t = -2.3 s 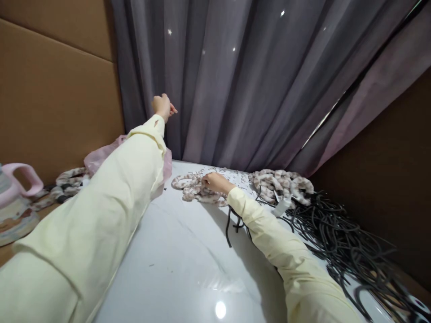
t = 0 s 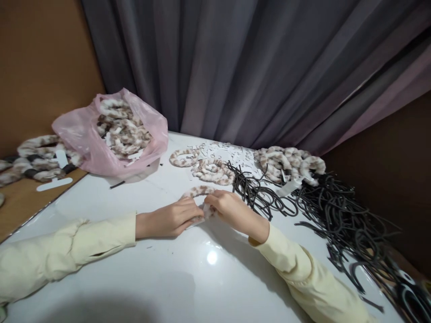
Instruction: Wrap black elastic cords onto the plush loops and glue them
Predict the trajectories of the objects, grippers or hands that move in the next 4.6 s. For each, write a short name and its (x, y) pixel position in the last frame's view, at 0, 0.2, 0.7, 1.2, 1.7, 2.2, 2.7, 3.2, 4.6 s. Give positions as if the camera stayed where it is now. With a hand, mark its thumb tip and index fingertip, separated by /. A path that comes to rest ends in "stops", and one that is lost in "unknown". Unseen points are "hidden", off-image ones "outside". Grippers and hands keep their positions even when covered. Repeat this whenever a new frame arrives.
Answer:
brown and white plush loop: (202, 199) (202, 199) (201, 199) (201, 201) (201, 200) (203, 204) (205, 200) (206, 202) (197, 231)
left hand: (197, 219)/(203, 221) (197, 221)/(204, 224) (193, 213)/(200, 218) (193, 216)/(198, 218) (194, 225)/(200, 230) (194, 229)/(200, 236) (194, 224)/(195, 230) (197, 210)/(195, 211) (197, 211)/(188, 219)
right hand: (214, 205)/(211, 209) (206, 207)/(208, 209) (208, 209)/(209, 215) (202, 223)/(204, 227) (210, 211)/(205, 214) (206, 226)/(203, 227) (205, 218)/(211, 228) (205, 208)/(204, 209) (214, 226)/(219, 241)

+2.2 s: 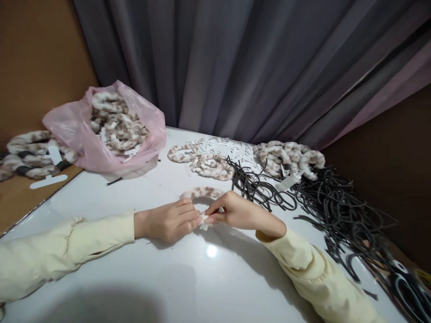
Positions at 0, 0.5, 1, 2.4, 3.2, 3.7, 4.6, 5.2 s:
brown and white plush loop: (202, 200) (204, 196) (205, 198) (196, 227) (199, 225) (202, 221) (206, 221) (191, 159)
left hand: (193, 225)/(200, 231) (193, 220)/(195, 226) (196, 206)/(194, 207) (196, 206)/(187, 214) (198, 210)/(188, 220) (198, 196)/(197, 206) (197, 201)/(202, 205) (193, 199)/(200, 198)
right hand: (205, 221)/(203, 222) (204, 214)/(210, 223) (204, 204)/(204, 205) (213, 222)/(218, 236) (214, 222)/(206, 231) (221, 212)/(217, 223) (222, 211)/(218, 218) (203, 144)/(202, 150)

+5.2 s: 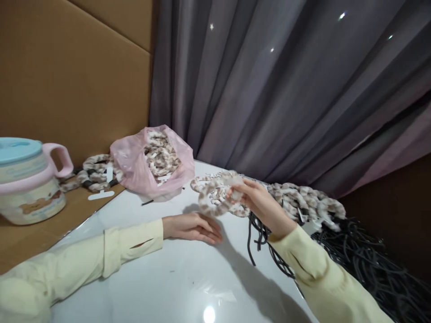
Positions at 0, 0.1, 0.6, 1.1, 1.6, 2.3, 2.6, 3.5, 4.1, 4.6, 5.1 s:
brown and white plush loop: (220, 194) (211, 181) hidden hidden hidden hidden hidden hidden hidden hidden hidden
brown and white plush loop: (232, 201) (232, 201) (226, 198) (227, 188) (211, 237) (205, 250) (208, 255) (207, 277) (212, 237) (210, 241) (212, 237)
brown and white plush loop: hidden hidden (228, 206) (232, 198) (226, 208) stops
black elastic cord: (250, 242) (250, 242) (250, 242) (250, 242) (250, 242) (267, 231) (302, 234) (241, 257) (243, 252) (232, 252) (228, 252)
left hand: (217, 231)/(221, 231) (217, 231)/(221, 233) (217, 231)/(221, 236) (218, 228)/(224, 228) (216, 220)/(219, 221) (216, 217)/(218, 235) (224, 230)/(217, 245) (230, 259)/(227, 273) (228, 253)/(227, 251) (225, 246)/(224, 248) (231, 247)/(222, 253)
right hand: (231, 182)/(229, 187) (224, 173)/(218, 177) (226, 192)/(228, 190) (242, 185)/(237, 185) (229, 266)/(208, 246) (270, 218)/(268, 221) (302, 205)/(302, 197) (244, 255)/(246, 265) (249, 251)/(247, 261) (233, 252)/(237, 263) (233, 250)/(233, 262)

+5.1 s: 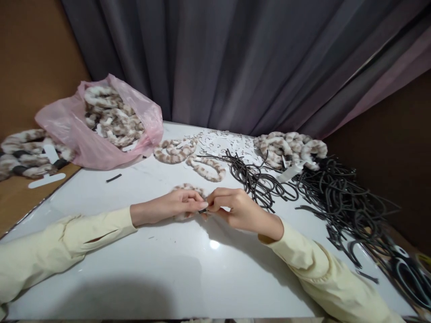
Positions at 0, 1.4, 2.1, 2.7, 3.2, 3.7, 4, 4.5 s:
brown and white plush loop: (191, 198) (195, 198) (189, 200) (191, 210) (199, 194) (189, 195) (199, 211) (203, 224)
black elastic cord: (205, 210) (208, 202) (221, 190) (206, 201) (201, 218) (212, 243) (211, 219) (211, 229)
left hand: (208, 205)/(202, 211) (201, 214)/(202, 217) (194, 193)/(191, 191) (196, 205)/(195, 198) (192, 199)/(190, 202) (191, 213)/(198, 223) (187, 214)/(204, 221) (191, 228)/(205, 237)
right hand: (212, 207)/(212, 218) (213, 200)/(198, 189) (209, 207)/(194, 196) (201, 203)/(198, 200) (198, 208)/(204, 238) (203, 225)/(207, 244) (213, 212)/(220, 226) (205, 214)/(205, 222)

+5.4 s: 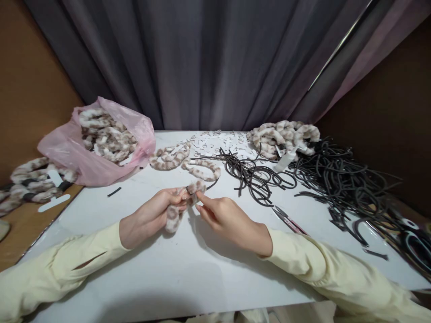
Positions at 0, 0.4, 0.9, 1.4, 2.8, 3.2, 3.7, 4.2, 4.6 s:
brown and white plush loop: (183, 205) (186, 203) (180, 189) (180, 186) (200, 178) (200, 175) (198, 175) (211, 181) (219, 194)
black elastic cord: (201, 191) (192, 195) (202, 227) (195, 197) (205, 183) (212, 174) (209, 177) (217, 179) (223, 192)
left hand: (192, 202)/(185, 200) (195, 194)/(190, 198) (176, 202)/(196, 196) (176, 200)/(191, 195) (209, 186)/(209, 184) (209, 176)/(209, 180) (207, 173)/(205, 179) (211, 182)/(210, 189) (218, 194)/(220, 201)
right hand: (200, 208)/(194, 204) (190, 206)/(190, 206) (191, 207)/(198, 221) (200, 207)/(206, 218) (211, 188)/(206, 183) (216, 180)/(210, 181) (214, 189)/(208, 178) (224, 174)/(222, 168) (223, 178)/(219, 171)

